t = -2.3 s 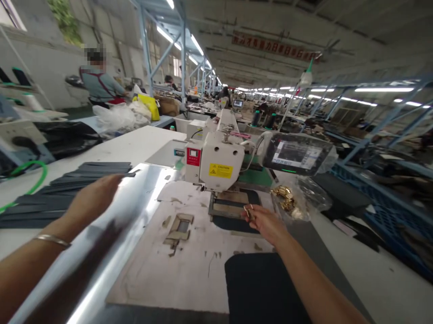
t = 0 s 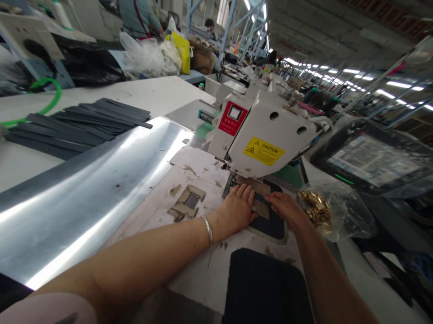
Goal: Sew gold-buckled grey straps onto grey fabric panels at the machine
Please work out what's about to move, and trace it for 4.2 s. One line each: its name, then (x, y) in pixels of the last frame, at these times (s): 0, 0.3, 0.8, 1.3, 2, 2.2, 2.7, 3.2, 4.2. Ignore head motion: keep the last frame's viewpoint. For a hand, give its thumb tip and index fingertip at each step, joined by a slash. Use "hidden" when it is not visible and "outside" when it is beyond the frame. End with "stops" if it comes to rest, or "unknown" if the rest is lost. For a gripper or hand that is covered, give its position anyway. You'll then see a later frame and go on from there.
right hand: (265, 196)/(269, 202) (262, 197)/(267, 203) (266, 200)/(274, 205) (270, 199)/(277, 206) (268, 200)/(278, 203) (269, 200)/(278, 203) (268, 200)/(279, 202) (267, 202)/(274, 204) (269, 202)/(274, 203)

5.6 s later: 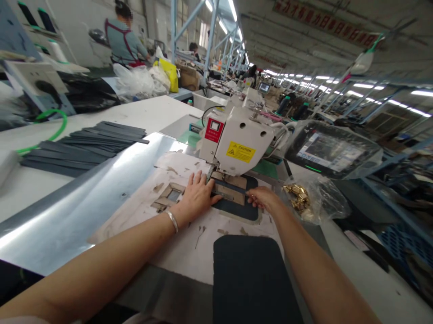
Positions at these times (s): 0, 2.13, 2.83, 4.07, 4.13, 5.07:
grey fabric panel: (235, 197) (235, 197) outside hidden hidden (297, 257)
grey strap: (230, 187) (240, 190) (328, 205) (310, 297) (309, 295) (263, 233)
gold buckle: (248, 196) (261, 200) (392, 211) (368, 246) (366, 244) (283, 186)
left hand: (220, 196)/(212, 183) (229, 213)/(226, 215) (239, 239)/(233, 244) (279, 275)/(265, 259) (279, 275)/(264, 261) (244, 227)/(241, 220)
right hand: (247, 194)/(250, 196) (258, 197)/(261, 199) (393, 214)/(394, 208) (359, 256)/(330, 203) (354, 252)/(327, 200) (322, 222)/(296, 213)

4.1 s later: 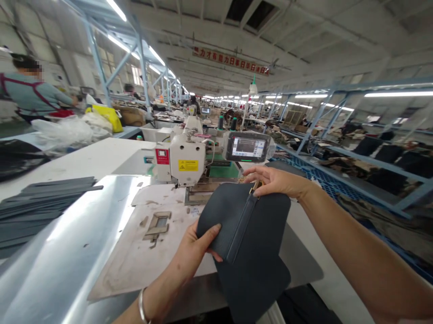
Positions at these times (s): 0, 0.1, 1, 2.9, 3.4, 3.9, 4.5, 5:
grey fabric panel: (244, 222) (243, 221) (223, 208) outside hidden hidden hidden hidden
grey fabric panel: (256, 285) (256, 285) (256, 285) (256, 285) (256, 285) (246, 262) (259, 241) (212, 197)
grey strap: (242, 228) (241, 227) (216, 211) outside hidden hidden hidden hidden
gold buckle: (254, 187) (253, 187) (217, 177) outside hidden hidden hidden hidden
left hand: (224, 226)/(222, 227) (224, 226)/(222, 228) (207, 216)/(207, 214) (1, 244)/(1, 250) (192, 228)/(191, 235) (222, 245)/(219, 238) (216, 225)/(217, 217) (211, 239)/(210, 218)
right hand: (255, 195)/(244, 176) (253, 194)/(241, 175) (242, 188)/(231, 190) unknown

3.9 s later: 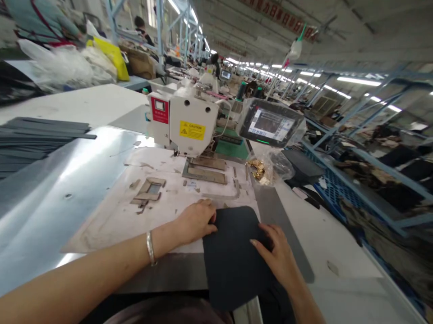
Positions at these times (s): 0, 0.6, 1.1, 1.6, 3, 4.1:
grey fabric panel: (237, 254) (256, 233) (213, 175) stops
left hand: (215, 229)/(213, 221) (213, 207)/(215, 199) (204, 221)/(207, 198) (202, 214)/(203, 194) (202, 206)/(204, 196) (202, 205)/(204, 197)
right hand: (255, 239)/(259, 226) (278, 221)/(278, 218) unknown

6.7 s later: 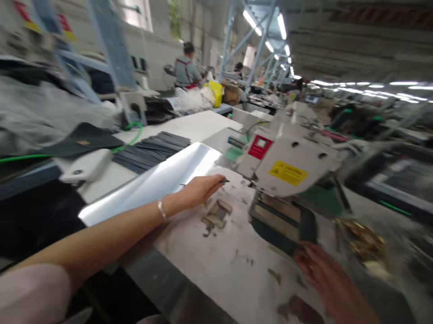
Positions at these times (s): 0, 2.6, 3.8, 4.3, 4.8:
grey strap: (206, 183) (292, 235) (291, 222) stops
gold buckle: hidden (306, 240) (302, 228) (308, 227) (308, 229)
left hand: (223, 187)/(225, 185) (291, 251)/(295, 225) (288, 237)/(288, 218) (292, 238)/(293, 217) (292, 238)/(293, 217)
right hand: (305, 251)/(300, 247) (304, 235)/(308, 243) (295, 223)/(309, 233) (301, 222)/(310, 228) (300, 223)/(312, 228)

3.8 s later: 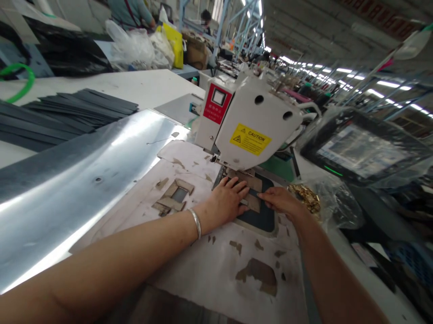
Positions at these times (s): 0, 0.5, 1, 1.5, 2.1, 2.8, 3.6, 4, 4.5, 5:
grey strap: (252, 193) (255, 192) (254, 193) (255, 192) (254, 193) (242, 187) (243, 188) (232, 182) (212, 173) (220, 174)
gold buckle: (261, 197) (266, 195) (266, 197) (265, 196) (264, 197) (261, 198) (263, 199) (251, 193) (232, 183) (239, 183)
left hand: (249, 207)/(250, 189) (252, 207)/(254, 188) (251, 208)/(254, 188) (252, 208)/(254, 187) (251, 207)/(254, 188) (252, 210)/(257, 197) (229, 198)/(224, 182) (218, 192)/(211, 177) (197, 182)/(192, 168) (208, 182)/(200, 170)
right hand: (255, 194)/(266, 200) (260, 192)/(268, 196) (259, 193)/(270, 195) (258, 192)/(269, 195) (261, 193)/(267, 195) (259, 194)/(264, 198) (260, 197)/(265, 199) (250, 192)/(252, 195) (231, 183)/(232, 186) (238, 182)/(240, 186)

